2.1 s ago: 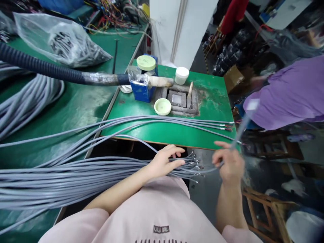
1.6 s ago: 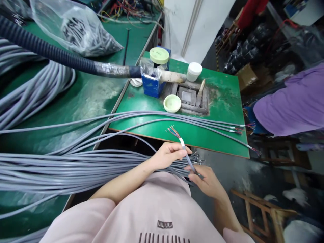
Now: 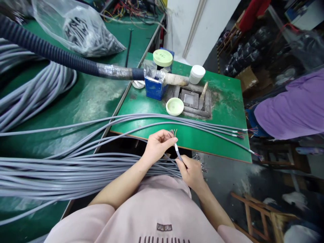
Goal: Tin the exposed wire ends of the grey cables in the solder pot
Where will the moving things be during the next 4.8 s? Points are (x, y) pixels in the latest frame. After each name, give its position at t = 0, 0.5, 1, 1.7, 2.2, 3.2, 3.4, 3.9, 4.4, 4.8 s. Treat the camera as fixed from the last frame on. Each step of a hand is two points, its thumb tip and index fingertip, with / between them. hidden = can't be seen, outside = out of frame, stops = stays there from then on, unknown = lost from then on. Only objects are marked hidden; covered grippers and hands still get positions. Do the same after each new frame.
grey cable with exposed wire ends: (180, 157) (196, 175) (196, 154) (196, 150) (201, 134) (208, 143) (210, 143) (214, 140) stops
left hand: (178, 139)/(172, 140) (190, 157)/(188, 157) (188, 142)/(184, 145) (182, 141)/(182, 135) (174, 133)/(172, 131) (177, 138)/(177, 140) (175, 137)/(175, 138) (176, 138)/(177, 139) stops
right hand: (177, 159)/(176, 165) (187, 148)/(180, 149) (190, 145)/(186, 143) (191, 142)/(189, 145) (190, 125)/(190, 131) (175, 105)/(177, 107) (184, 98)/(185, 102) (196, 96)/(197, 99) stops

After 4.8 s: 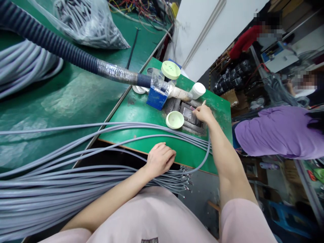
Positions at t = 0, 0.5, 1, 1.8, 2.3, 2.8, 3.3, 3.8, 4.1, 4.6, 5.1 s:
grey cable with exposed wire ends: (207, 156) (207, 156) (209, 160) (193, 179) (185, 182) (185, 188) (183, 189) (178, 185) (179, 183) (221, 178) (207, 161)
left hand: (174, 155)/(175, 155) (174, 155)/(175, 155) (176, 155)/(177, 155) (192, 166)/(195, 167) (191, 171)/(190, 176) (193, 178)/(192, 180) (190, 178)/(189, 180) (184, 171)/(182, 169) (183, 165)/(181, 163) (178, 167)/(179, 161) (169, 162)/(169, 151)
right hand: (193, 112)/(194, 115) (193, 112)/(194, 114) (198, 120)/(200, 126) (193, 166)/(189, 150) (193, 171)/(189, 160) (199, 157)/(192, 166) (192, 166)/(189, 165) (187, 160)/(184, 159) (188, 167)/(186, 163) (205, 149)/(203, 141) (188, 119)/(185, 117)

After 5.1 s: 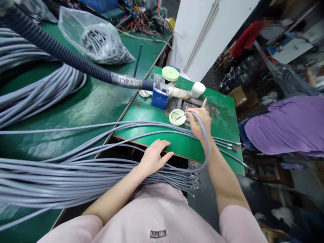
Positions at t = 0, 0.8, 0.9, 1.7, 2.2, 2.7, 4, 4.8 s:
grey cable with exposed wire ends: (208, 150) (206, 145) (215, 140) (209, 136) (222, 141) (188, 173) (183, 169) (192, 161)
left hand: (173, 153)/(173, 144) (172, 153)/(171, 144) (172, 153)/(171, 144) (172, 151)/(171, 144) (173, 151)/(173, 144) (188, 156)/(188, 158) (179, 154)/(175, 155) (186, 154)/(181, 155)
right hand: (187, 112)/(185, 112) (187, 109)/(185, 110) (195, 105)/(193, 106) (201, 101)/(199, 102) (210, 114)/(205, 110) (192, 172)/(186, 166) (183, 170)/(182, 175) (184, 155)/(182, 151)

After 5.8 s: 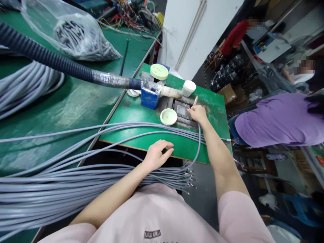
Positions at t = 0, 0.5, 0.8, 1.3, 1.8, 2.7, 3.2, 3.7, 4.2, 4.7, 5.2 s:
grey cable with exposed wire ends: (198, 148) (198, 148) (200, 146) (182, 157) (180, 163) (180, 165) (179, 166) (211, 189) hidden hidden hidden
grey cable with exposed wire ends: (192, 138) (192, 138) (192, 138) (192, 138) (192, 138) (192, 138) (192, 138) (192, 138) (207, 145) (206, 167) (188, 166)
left hand: (173, 149)/(174, 148) (173, 149)/(175, 148) (172, 149)/(174, 148) (177, 153)/(177, 150) (183, 159)/(177, 163) (181, 157)/(176, 161) (181, 157)/(175, 160) (182, 156)/(180, 155) (177, 141)/(177, 133) (187, 169)/(186, 166) (183, 156)/(184, 153)
right hand: (189, 110)/(190, 114) (185, 110)/(187, 112) (190, 108)/(189, 115) (177, 152)/(177, 136) (174, 162)/(174, 145) (180, 162)/(175, 145) (179, 161)/(174, 146) (231, 175)/(230, 158) (210, 180)/(210, 175) (229, 164)/(223, 156) (186, 175)/(180, 165)

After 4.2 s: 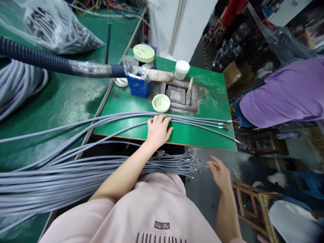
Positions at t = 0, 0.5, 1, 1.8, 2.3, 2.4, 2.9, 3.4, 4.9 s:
grey cable with exposed wire ends: (201, 127) (199, 148) (179, 148) (177, 172) (176, 170) (176, 170) (178, 172) (187, 170) (184, 169)
left hand: (172, 127)/(172, 120) (183, 153)/(182, 151) (175, 139)/(176, 138) (172, 148)/(175, 148) (167, 137)/(166, 138) (168, 137)/(166, 138) (168, 139)/(166, 141) (175, 143)/(171, 146) (171, 138)/(170, 138)
right hand: (209, 163)/(210, 158) (227, 145)/(221, 137) (182, 159)/(176, 151) (174, 158)/(168, 173) (175, 157)/(169, 171) (175, 157)/(168, 170) (171, 156)/(165, 168) (181, 147)/(176, 154) (178, 142)/(173, 147)

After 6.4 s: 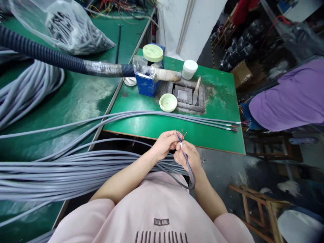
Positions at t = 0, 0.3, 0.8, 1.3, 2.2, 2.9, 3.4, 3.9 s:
grey cable with exposed wire ends: (190, 169) (191, 168) (190, 169) (189, 174) (191, 169) (190, 173) (195, 136) (195, 134)
left hand: (182, 136)/(181, 139) (179, 136)/(175, 135) (179, 139)/(178, 139) (179, 137)/(178, 138) (178, 141)/(175, 143) (175, 134)/(171, 136) (170, 134)/(170, 134) (173, 136)/(173, 135)
right hand: (183, 143)/(178, 149) (184, 142)/(179, 148) (184, 141)/(179, 147) (179, 143)/(175, 146) (180, 139)/(175, 143) (178, 135)/(177, 138) (175, 101)/(176, 105) (168, 101)/(169, 103)

